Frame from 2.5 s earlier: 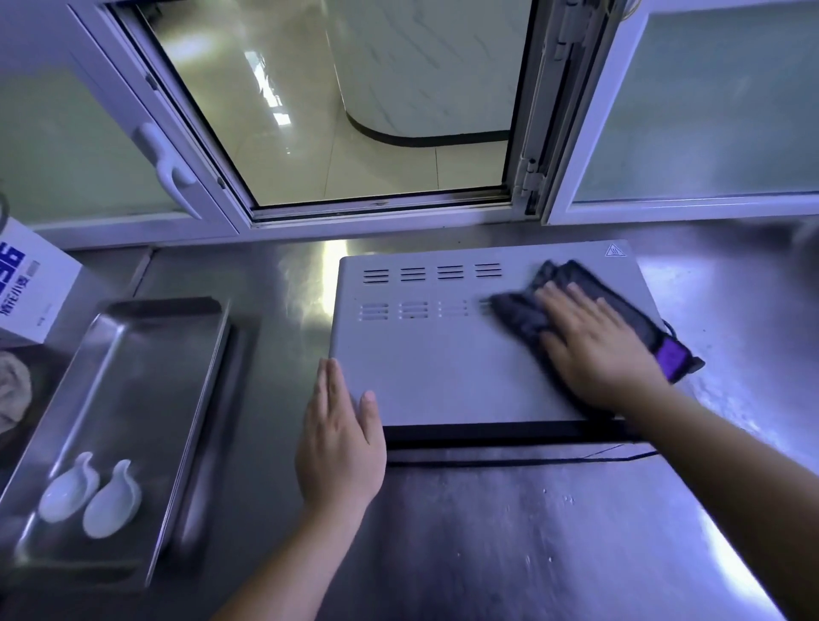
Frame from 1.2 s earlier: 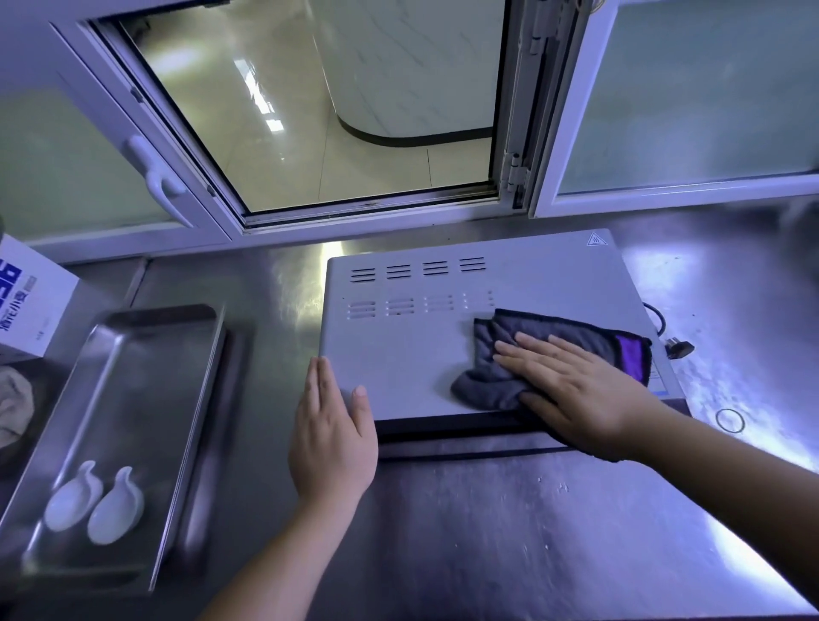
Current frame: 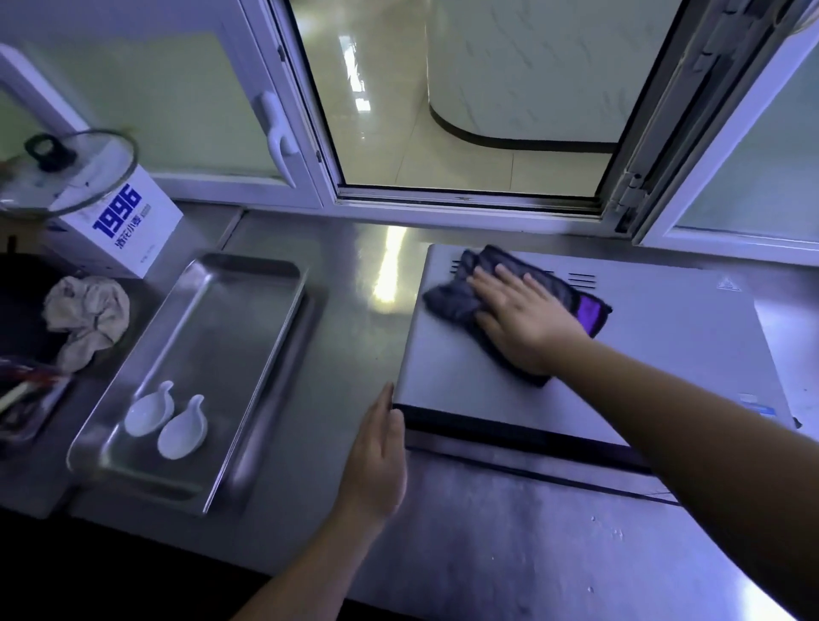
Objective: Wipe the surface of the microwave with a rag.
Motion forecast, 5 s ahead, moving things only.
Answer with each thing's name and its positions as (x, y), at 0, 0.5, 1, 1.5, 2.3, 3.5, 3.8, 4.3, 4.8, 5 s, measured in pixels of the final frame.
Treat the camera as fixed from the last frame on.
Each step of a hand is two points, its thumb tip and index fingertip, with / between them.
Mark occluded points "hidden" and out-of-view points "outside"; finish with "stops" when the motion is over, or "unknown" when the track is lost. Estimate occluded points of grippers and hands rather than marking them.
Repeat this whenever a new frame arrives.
dark gray rag with purple patch: (509, 305) (450, 346) (496, 284) (517, 368) (487, 364) (711, 295) (734, 379) outside (783, 492) (755, 482)
left hand: (393, 409)/(390, 385) (403, 407)/(403, 383) (401, 409)/(398, 383) (393, 412)/(388, 385) (396, 406)/(398, 382) (590, 388)/(565, 347) (596, 385)/(566, 351) (741, 362)/(711, 318) (750, 354)/(728, 308) (755, 359)/(730, 305)
right hand: (477, 312)/(472, 278) (423, 376)/(407, 337) (454, 285)/(458, 255) (488, 399)/(474, 352) (444, 395)/(442, 344) (704, 307)/(697, 277) (755, 413)/(718, 385) outside (807, 486)/(789, 479) (772, 472)/(759, 471)

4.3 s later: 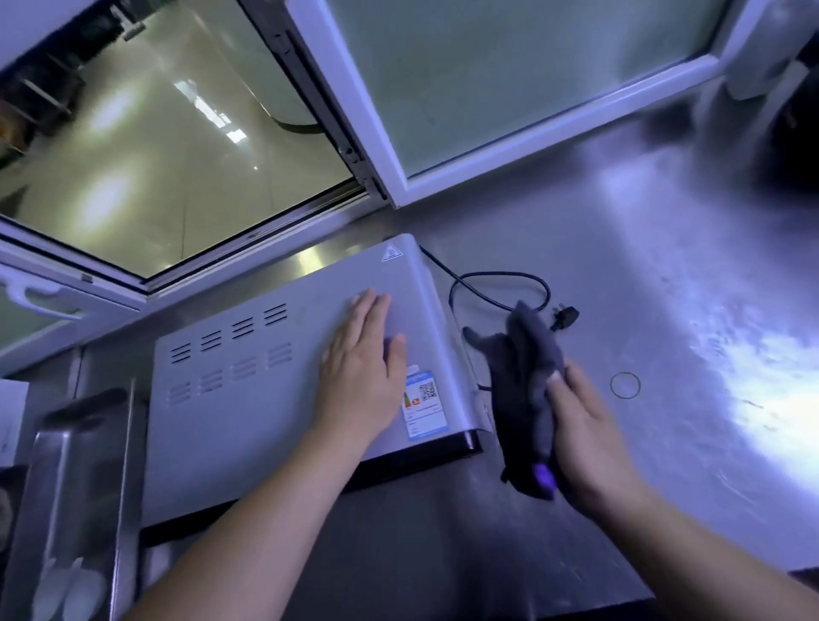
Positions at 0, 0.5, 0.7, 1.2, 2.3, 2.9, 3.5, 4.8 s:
dark gray rag with purple patch: (522, 391) (532, 407) (512, 407) (467, 350) (452, 318) (461, 391) (467, 352) (404, 267)
left hand: (395, 338)/(379, 298) (406, 322)/(389, 280) (412, 324)/(387, 278) (412, 324)/(387, 278) (412, 324)/(389, 279) (397, 325)/(387, 280) (396, 325)/(387, 278) (255, 406)/(244, 377)
right hand: (546, 373)/(527, 378) (551, 390)/(535, 391) (526, 389)/(514, 394) (467, 327)/(459, 308) (452, 286)/(445, 278) (471, 412)/(462, 365) (466, 326)/(459, 318) (387, 257)/(393, 232)

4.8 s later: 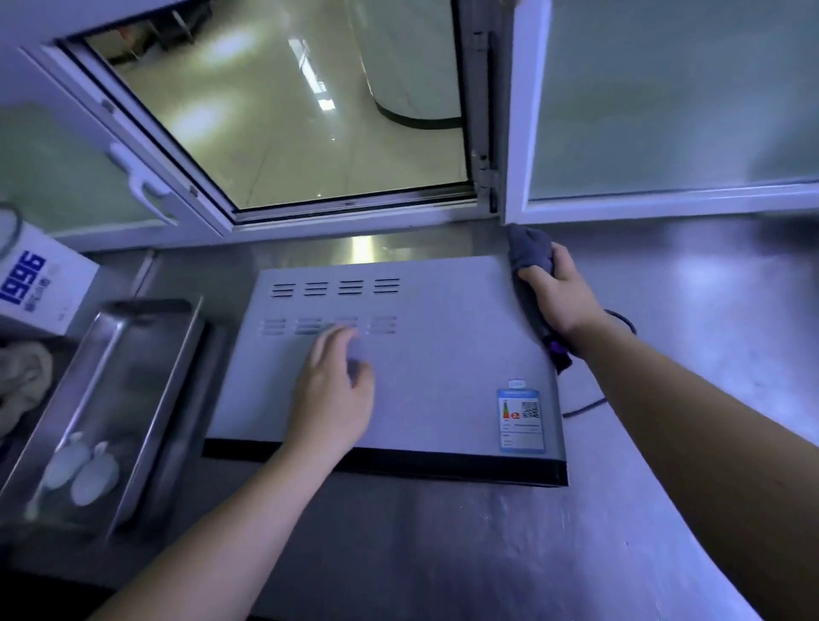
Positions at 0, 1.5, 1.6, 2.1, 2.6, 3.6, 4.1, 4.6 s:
dark gray rag with purple patch: (532, 284) (571, 555) (607, 533) (598, 350) (469, 287) (462, 454) (534, 313) (483, 340)
silver microwave oven: (394, 365) (378, 448) (375, 448) (370, 443) (362, 450) (358, 403) stops
left hand: (355, 363)/(350, 332) (304, 370)/(307, 329) (342, 365)/(336, 327) (391, 327)/(373, 296) (291, 363)/(246, 347) (326, 303)/(294, 278) (426, 302)/(419, 269) (424, 303)/(419, 271)
right hand: (524, 270)/(532, 249) (582, 575)/(553, 536) (625, 525)/(613, 486) (619, 321)/(598, 317) (470, 259)/(462, 269) (461, 450)/(450, 429) (537, 284)/(535, 282) (477, 334)/(499, 348)

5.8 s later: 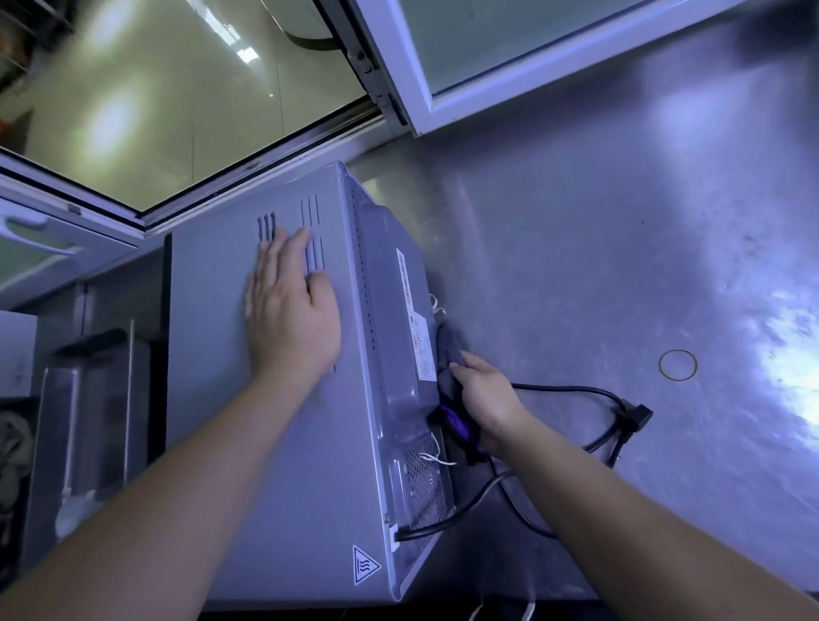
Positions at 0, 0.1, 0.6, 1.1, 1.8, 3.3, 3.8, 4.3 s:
dark gray rag with purple patch: (453, 391) (447, 386) (408, 348) (438, 364) (393, 229) (365, 226) (382, 237) (421, 471)
right hand: (453, 373)/(435, 370) (451, 372)/(428, 366) (417, 342)/(419, 306) (444, 343)/(435, 320) (400, 224)/(392, 200) (371, 243)/(367, 213) (377, 259)/(377, 231) (427, 482)/(418, 444)

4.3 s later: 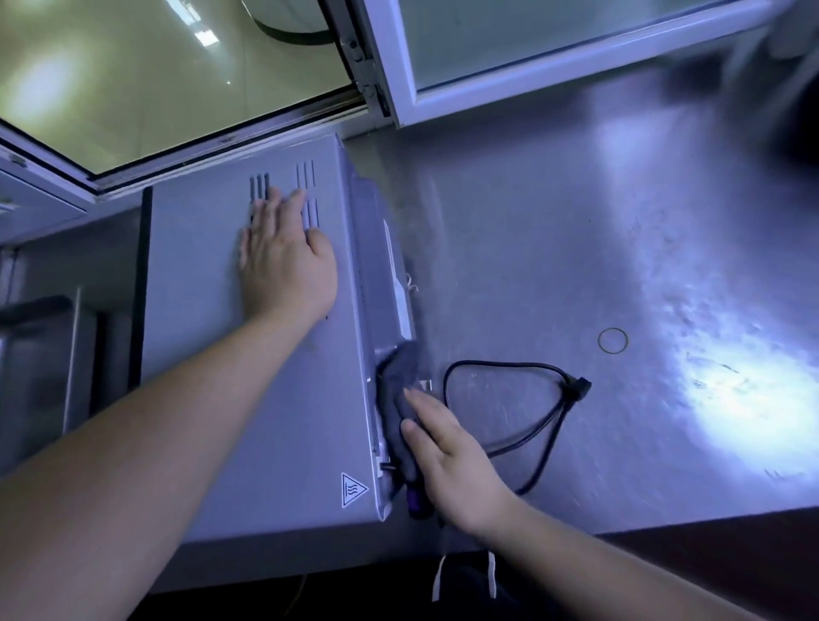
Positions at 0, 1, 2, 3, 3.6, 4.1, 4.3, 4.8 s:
dark gray rag with purple patch: (401, 416) (413, 417) (373, 521) (460, 242) (290, 404) (335, 404) (376, 389) (346, 397)
silver microwave oven: (262, 343) (262, 343) (286, 358) (325, 348) (319, 335) (339, 348) (363, 349) (374, 349)
left hand: (301, 231)/(292, 190) (302, 233)/(292, 191) (169, 287)/(163, 247) (219, 437)/(158, 388) (117, 363)/(99, 323) (131, 424)/(108, 390) (161, 480)/(136, 436) (179, 480)/(126, 438)
right hand: (406, 423)/(397, 394) (433, 394)/(408, 405) (345, 498)/(390, 477) (433, 263)/(463, 246) (241, 472)/(260, 408) (316, 521)/(307, 429) (378, 491)/(361, 415) (323, 443)/(325, 406)

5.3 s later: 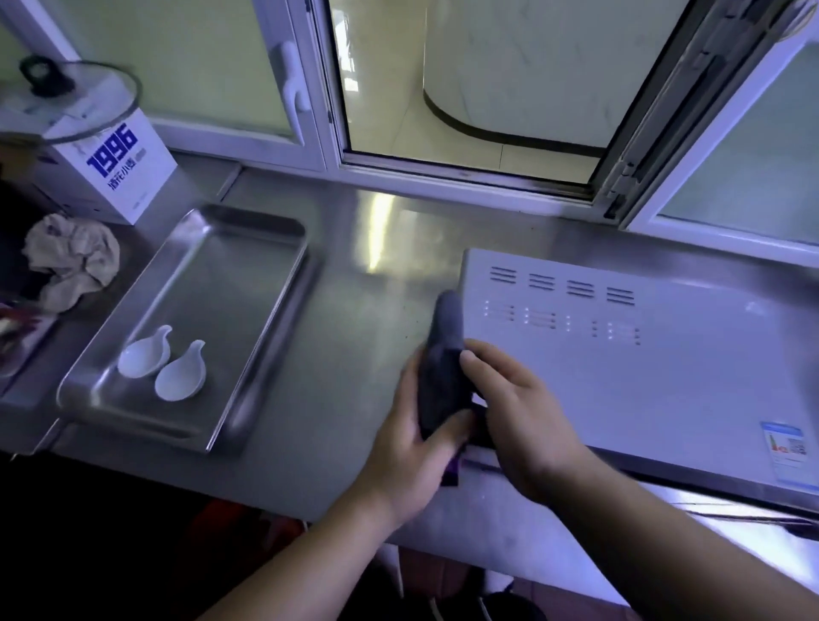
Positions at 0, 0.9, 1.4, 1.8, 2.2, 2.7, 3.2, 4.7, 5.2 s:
dark gray rag with purple patch: (444, 378) (401, 382) (441, 317) (454, 289) (443, 370) (439, 348) (460, 287) (452, 372) (462, 291)
left hand: (460, 411)/(445, 346) (401, 372)/(398, 348) (437, 317)/(446, 291) (443, 302)/(455, 273) (426, 399)/(439, 354) (440, 331)/(451, 317) (455, 319)/(459, 289) (449, 354)/(446, 328) (463, 262)/(475, 276)
right hand: (460, 356)/(438, 352) (512, 351)/(525, 317) stops

